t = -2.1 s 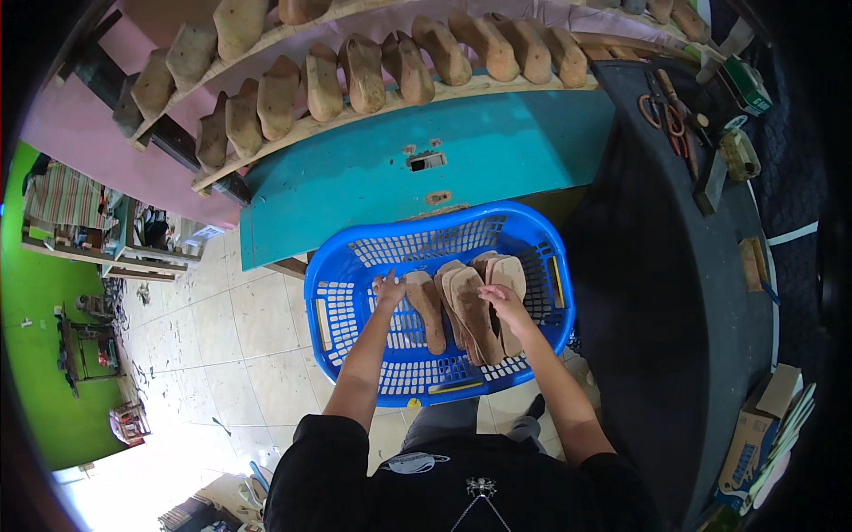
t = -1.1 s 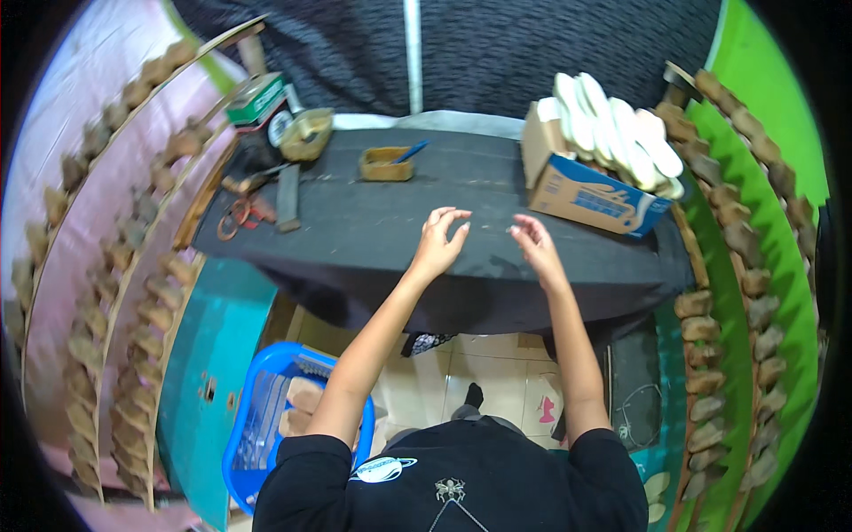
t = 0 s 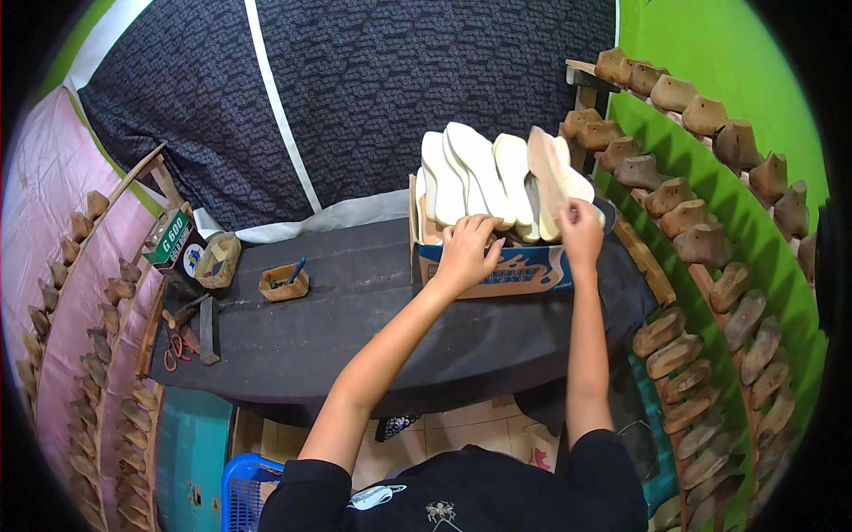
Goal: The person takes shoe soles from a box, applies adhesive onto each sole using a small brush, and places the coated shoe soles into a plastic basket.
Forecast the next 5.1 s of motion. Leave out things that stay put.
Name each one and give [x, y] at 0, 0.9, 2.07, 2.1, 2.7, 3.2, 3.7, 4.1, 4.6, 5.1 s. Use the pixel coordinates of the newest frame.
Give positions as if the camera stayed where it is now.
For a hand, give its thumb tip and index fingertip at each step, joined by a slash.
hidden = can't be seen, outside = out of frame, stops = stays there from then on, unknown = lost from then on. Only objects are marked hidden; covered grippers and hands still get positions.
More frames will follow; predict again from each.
tan shoe sole: [547, 173] [311, 274] [292, 322] [292, 322] [293, 323] [291, 322] stops
blue-handled glue brush: [296, 271] hidden [296, 270] [297, 270] [270, 268] [285, 257] [288, 248] [289, 245] [263, 259] [238, 287]
left hand: [500, 244]/[500, 224] [245, 266]/[280, 240] [241, 313]/[257, 306] [241, 313]/[258, 306] [247, 326]/[261, 304] [240, 321]/[263, 302] stops
right hand: [562, 208]/[568, 205] [391, 317]/[381, 311] [313, 268]/[320, 257] [311, 268]/[318, 258] [278, 261]/[279, 257] [297, 245]/[296, 246] [309, 229]/[308, 231] [310, 226]/[308, 230] [283, 236]/[285, 239] [252, 282]/[255, 274]

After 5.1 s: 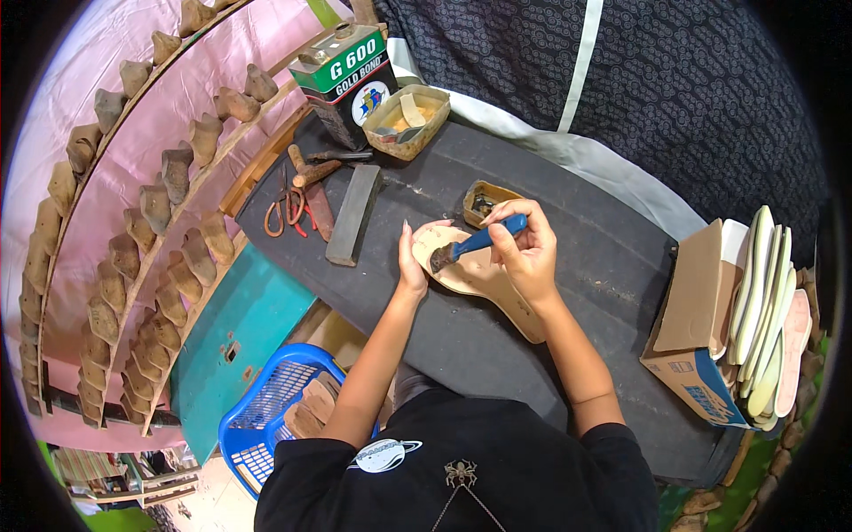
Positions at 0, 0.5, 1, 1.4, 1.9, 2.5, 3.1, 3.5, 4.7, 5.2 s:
blue-handled glue brush: [477, 241] [462, 247] [465, 250] [491, 264] [484, 268] [489, 268] [480, 260] [502, 264] [507, 266] [514, 262]
right hand: [490, 228]/[499, 215] [468, 244]/[477, 225] [467, 255]/[477, 237] [491, 254]/[500, 249] [484, 255]/[497, 256] [489, 253]/[501, 252] [489, 244]/[499, 247] [500, 246]/[513, 249] [504, 244]/[520, 247] [509, 236]/[521, 242]

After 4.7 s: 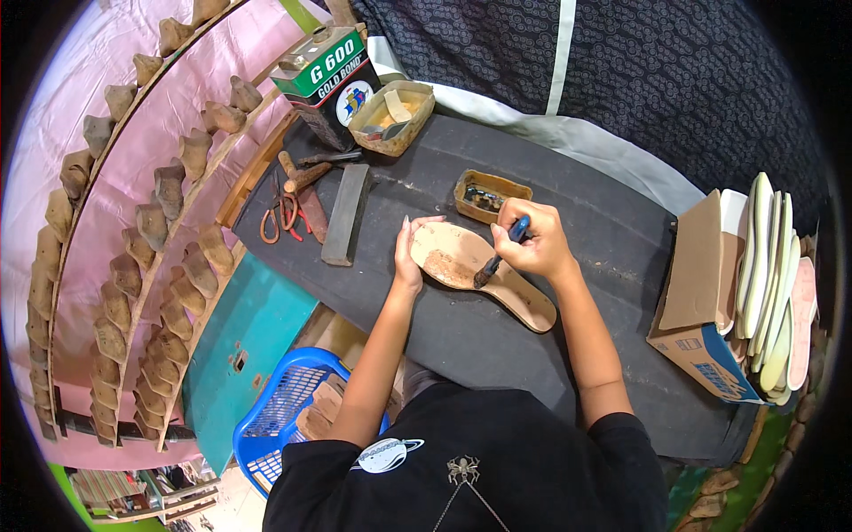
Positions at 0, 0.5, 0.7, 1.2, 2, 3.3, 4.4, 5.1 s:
blue-handled glue brush: [501, 253] [507, 249] [512, 240] [504, 247] [518, 241] [520, 238] [533, 191] [518, 226]
right hand: [496, 231]/[512, 233] [500, 223]/[513, 227] [508, 214]/[519, 219] [501, 223]/[514, 226] [513, 208]/[523, 216] [523, 205]/[533, 216] [555, 164]/[551, 175] [520, 194]/[529, 207]

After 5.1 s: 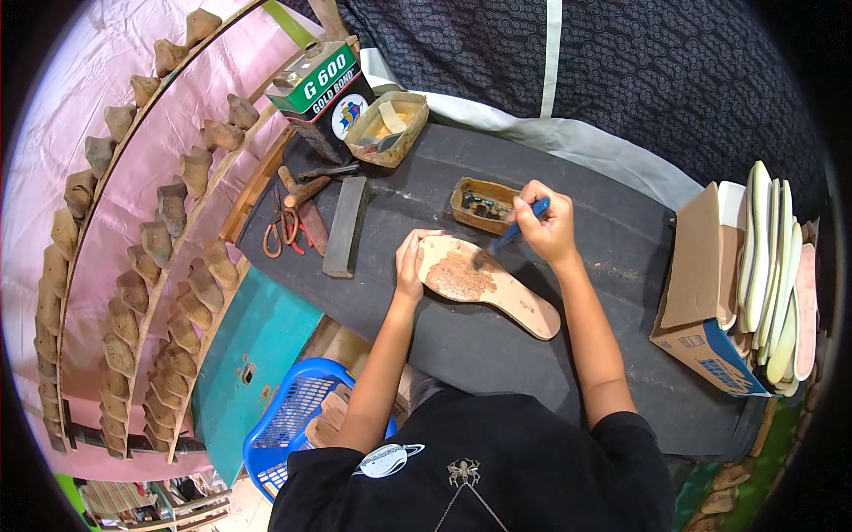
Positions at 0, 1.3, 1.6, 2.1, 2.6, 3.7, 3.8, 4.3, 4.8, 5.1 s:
tan shoe sole: [487, 281] [489, 283] [488, 282] [490, 283] hidden [489, 282] [490, 283] [488, 279] [463, 265] [466, 264]
blue-handled glue brush: [513, 231] [510, 245] [511, 224] [526, 232] [528, 232] [521, 228] [511, 239] [551, 257] [503, 191] [488, 192]
right hand: [514, 199]/[523, 212] [513, 212]/[523, 222] [528, 195]/[528, 208] [530, 194]/[535, 210] [533, 191]/[537, 207] [535, 194]/[539, 208] [525, 210]/[529, 225] [565, 218]/[567, 235] [510, 172]/[513, 178] [492, 173]/[499, 180]

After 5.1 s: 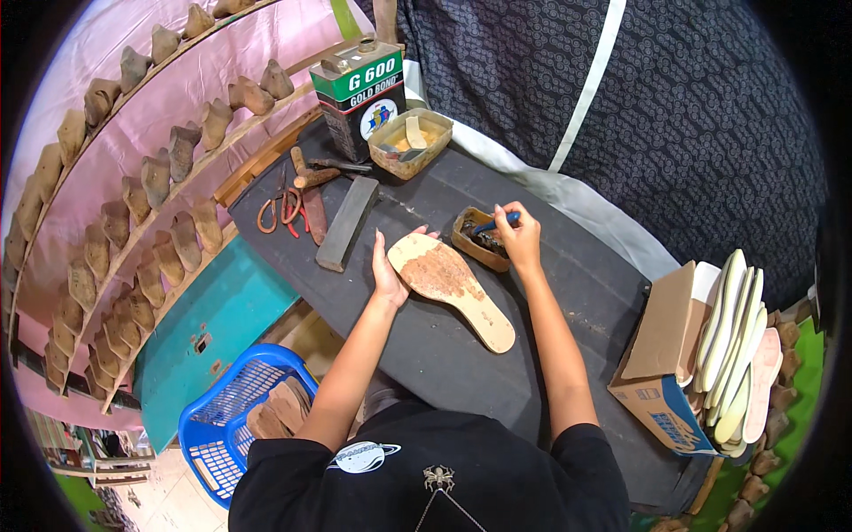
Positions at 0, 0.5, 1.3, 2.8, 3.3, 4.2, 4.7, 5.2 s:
blue-handled glue brush: [490, 225] [522, 237] [507, 283] [502, 304] [509, 318] [491, 323] [474, 311] [474, 314]
right hand: [498, 209]/[502, 217] [529, 219]/[534, 226] [531, 266]/[534, 273] [520, 296]/[524, 299] [516, 301]/[521, 306] [497, 314]/[504, 316] [491, 313]/[497, 314] [492, 314]/[493, 313]

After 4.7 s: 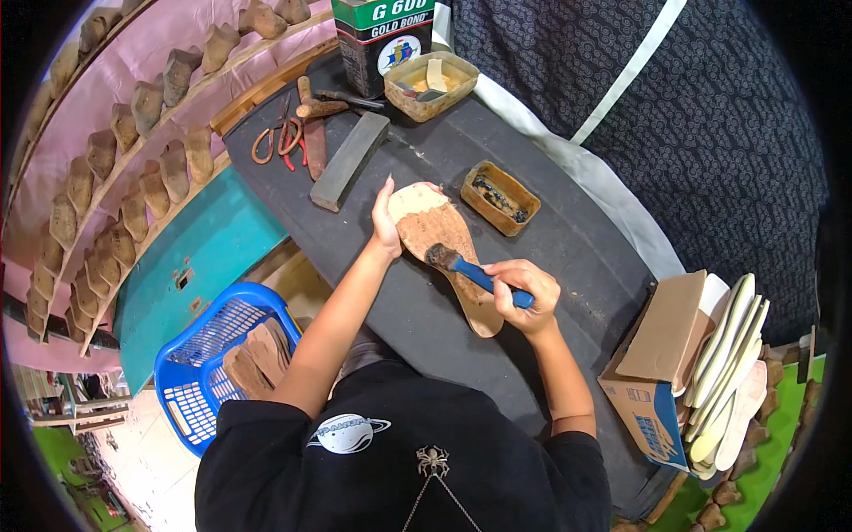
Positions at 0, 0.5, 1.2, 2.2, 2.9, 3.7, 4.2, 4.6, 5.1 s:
tan shoe sole: [449, 250] [447, 251] [449, 252] [447, 253] [446, 255] [450, 255] [452, 238] [436, 193] [432, 196]
blue-handled glue brush: [478, 275] [477, 279] [491, 316] [500, 315] [512, 329] [508, 187] [526, 202] [543, 210] [499, 250]
left hand: [388, 177]/[434, 188] [387, 177]/[433, 187] [387, 179]/[433, 187] [388, 180]/[432, 188] [388, 180]/[431, 188] [389, 190]/[438, 181] [398, 167]/[445, 168] [381, 130]/[430, 128] [379, 132]/[426, 132]
right hand: [497, 281]/[503, 283] [497, 282]/[499, 281] [501, 311]/[514, 321] [518, 318]/[525, 324] [531, 323]/[535, 335] [513, 173]/[521, 184] [541, 190]/[545, 199] [575, 208]/[567, 212] [514, 257]/[520, 257]

